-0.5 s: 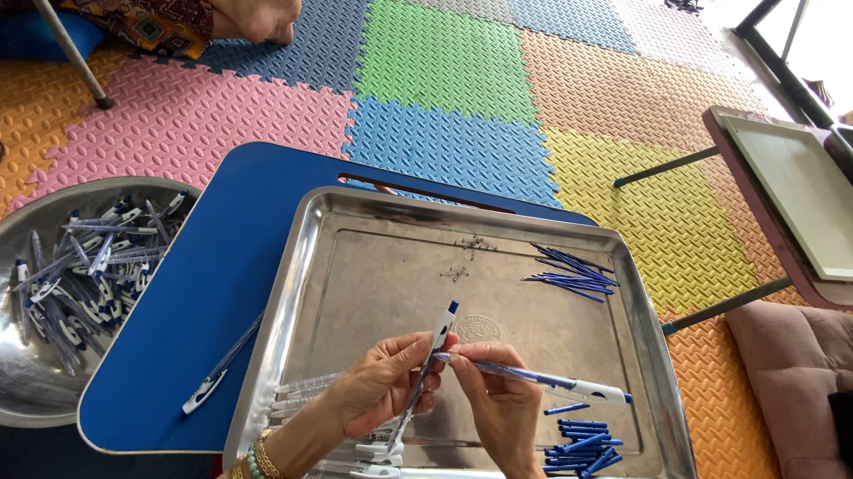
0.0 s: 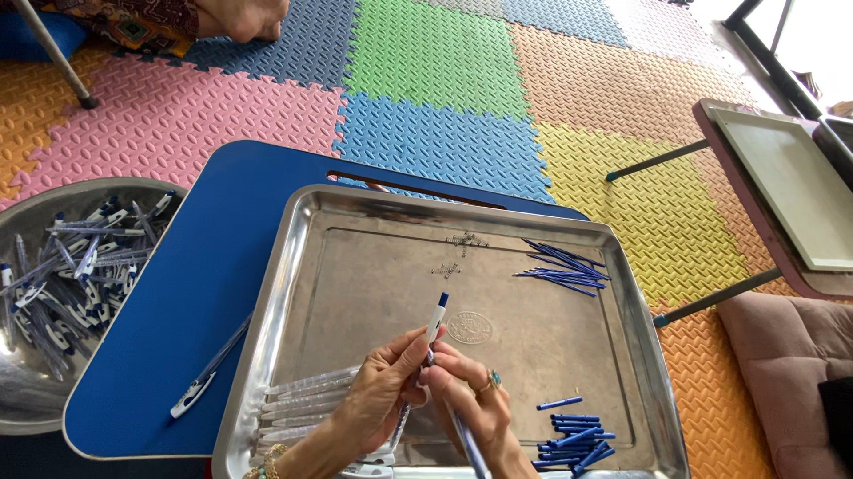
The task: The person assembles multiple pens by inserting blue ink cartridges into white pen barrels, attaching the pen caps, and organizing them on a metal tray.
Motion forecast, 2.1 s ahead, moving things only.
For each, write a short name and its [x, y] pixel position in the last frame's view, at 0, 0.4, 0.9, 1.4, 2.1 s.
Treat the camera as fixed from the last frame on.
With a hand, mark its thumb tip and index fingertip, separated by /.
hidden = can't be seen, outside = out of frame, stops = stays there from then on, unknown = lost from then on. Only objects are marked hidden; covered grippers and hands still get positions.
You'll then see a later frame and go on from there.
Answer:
clear pen with white grip: [420, 371] [421, 394] [414, 410] [398, 409] [427, 391]
clear pen with white grip: [465, 436] [521, 341] [562, 288] [630, 315] [626, 404]
blue pen plunger tube: [441, 305] [462, 322] [491, 344] [554, 344] hidden
left hand: [423, 340]/[445, 329] [449, 360]/[474, 355] [450, 374]/[478, 349] [445, 371]/[467, 384] [478, 377]/[490, 384]
right hand: [428, 382]/[430, 370] [478, 343]/[459, 332] [519, 313]/[506, 331] [593, 323]/[573, 331] [573, 392]/[571, 402]

